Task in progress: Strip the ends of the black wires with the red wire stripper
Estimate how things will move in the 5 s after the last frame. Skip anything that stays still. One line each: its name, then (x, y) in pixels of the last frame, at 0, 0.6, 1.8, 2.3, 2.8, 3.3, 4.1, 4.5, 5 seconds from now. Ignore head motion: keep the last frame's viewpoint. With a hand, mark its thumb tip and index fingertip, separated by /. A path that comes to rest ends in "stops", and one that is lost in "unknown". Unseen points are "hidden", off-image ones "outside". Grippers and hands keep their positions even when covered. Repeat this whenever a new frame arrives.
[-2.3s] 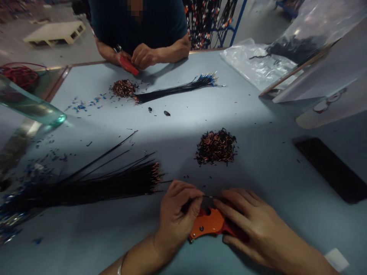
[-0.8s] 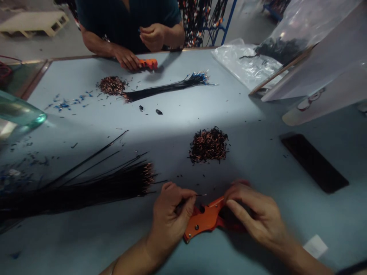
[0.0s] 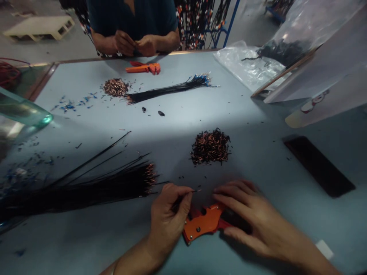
red and orange wire stripper: (212, 218) (219, 216) (224, 206) (232, 212) (212, 226) (212, 223) (215, 219) (214, 214) (241, 184)
left hand: (189, 193)/(194, 196) (182, 191)/(187, 191) (187, 192)/(190, 196) (190, 195)/(194, 201) unknown
right hand: (226, 226)/(214, 199) (237, 226)/(223, 200) (251, 252)/(218, 222) (234, 242)/(220, 205) (227, 233)/(211, 204) (226, 226)/(211, 199) (229, 223)/(213, 208) (228, 224)/(212, 204) (248, 206)/(228, 190)

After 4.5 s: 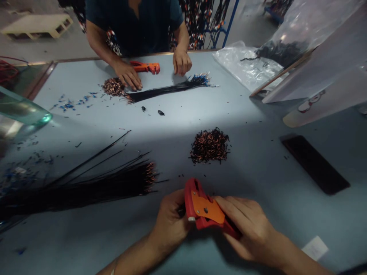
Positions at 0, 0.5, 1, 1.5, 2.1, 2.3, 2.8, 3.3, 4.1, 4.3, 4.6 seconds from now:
red and orange wire stripper: (213, 212) (240, 181) (234, 188) (231, 189) (234, 198) (232, 200) (228, 204) (227, 203) (226, 205) (226, 211) (225, 210)
short black wire: hidden (191, 197) (171, 182) (183, 184) (191, 189) (190, 188) (185, 186) (189, 189) (188, 189) (188, 191) (190, 193)
left hand: (207, 206)/(206, 209) (193, 195)/(197, 196) (172, 183)/(177, 185) (184, 186)/(186, 173) (189, 190)/(195, 191) (188, 189)/(194, 191) (183, 188)/(187, 188) (188, 189)/(192, 191) (187, 190)/(190, 194) (188, 192)/(190, 196) (189, 193)/(192, 197)
right hand: (227, 221)/(211, 202) (247, 203)/(227, 188) (247, 219)/(226, 204) (245, 223)/(225, 209) (257, 235)/(224, 209) (257, 239)/(225, 213) (252, 246)/(222, 220) (251, 242)/(220, 216) (250, 246)/(217, 218) (246, 252)/(220, 236) (247, 249)/(222, 237)

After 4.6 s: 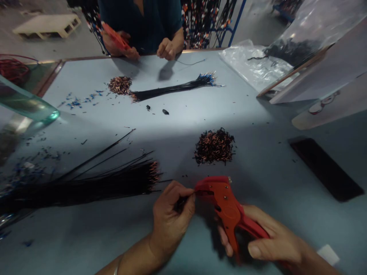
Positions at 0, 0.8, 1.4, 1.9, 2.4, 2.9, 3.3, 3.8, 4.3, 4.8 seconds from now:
red and orange wire stripper: (229, 212) (232, 212) (231, 210) (231, 209) (232, 209) (235, 207) (242, 198) (236, 204) (233, 209) (231, 214)
short black wire: (193, 193) (193, 193) (192, 192) (193, 192) (194, 192) (194, 192) (190, 186) (192, 188) (194, 192) (192, 192)
right hand: (253, 255)/(227, 240) (248, 251)/(226, 231) (243, 244)/(224, 228) (237, 240)/(227, 230) (233, 240)/(233, 236) (243, 242)/(233, 235) (254, 227)/(234, 215) (255, 243)/(226, 220) (250, 251)/(220, 222) (248, 254)/(218, 223)

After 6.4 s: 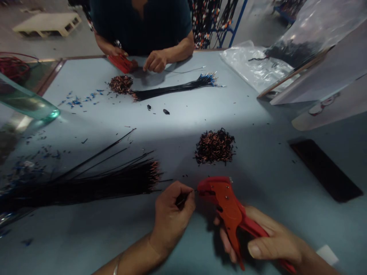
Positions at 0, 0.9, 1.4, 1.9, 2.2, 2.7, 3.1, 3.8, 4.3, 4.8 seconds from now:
red and orange wire stripper: (231, 212) (231, 208) (236, 220) (220, 229) (218, 226) (218, 221) (216, 227) (215, 223) stops
left hand: (193, 192)/(193, 201) (193, 190)/(194, 198) (194, 193)/(195, 199) (197, 196)/(196, 199) (192, 189)/(193, 193) (195, 193)/(196, 197) (207, 211)/(203, 208) unknown
right hand: (252, 254)/(219, 225) (250, 250)/(218, 220) (236, 251)/(221, 221) (230, 230)/(218, 201) (228, 225)/(216, 199) (229, 220)/(218, 197) stops

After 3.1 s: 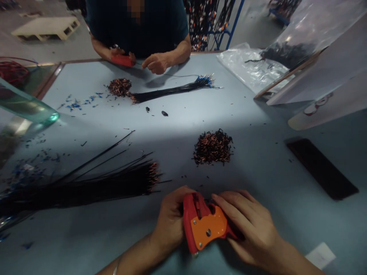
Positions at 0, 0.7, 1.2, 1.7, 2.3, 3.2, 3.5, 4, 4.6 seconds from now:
red and orange wire stripper: (214, 227) (214, 223) (216, 222) (216, 222) (217, 226) (218, 221) (218, 221) (209, 243) (242, 204)
short black wire: hidden hidden hidden hidden hidden hidden hidden (191, 186) (196, 193)
right hand: (226, 222)/(213, 199) (225, 219)/(213, 196) (225, 219)/(214, 196) (226, 220)/(214, 197) (227, 219)/(213, 204) (229, 220)/(216, 206) (227, 221)/(215, 204) (225, 225)/(208, 210) (240, 233)/(226, 217)

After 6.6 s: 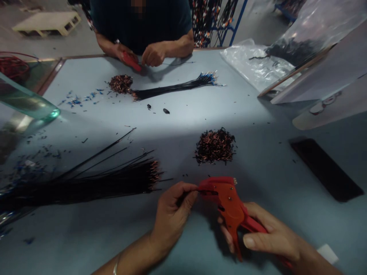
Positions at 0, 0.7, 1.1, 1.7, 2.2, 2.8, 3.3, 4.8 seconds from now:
red and orange wire stripper: (232, 210) (233, 210) (232, 211) (232, 210) (233, 208) (237, 200) (242, 210) (217, 222)
left hand: (197, 192)/(200, 194) (195, 190)/(199, 192) (197, 192)/(200, 193) (197, 191)/(202, 194) (196, 193)/(198, 197) (195, 190)/(195, 193) (198, 196)/(200, 199) (216, 219)/(210, 218)
right hand: (248, 245)/(223, 228) (239, 242)/(227, 232) (235, 242)/(228, 232) (231, 238)/(231, 235) (236, 239)/(231, 233) (248, 234)/(226, 216) (237, 237)/(229, 224) (228, 216)/(217, 205)

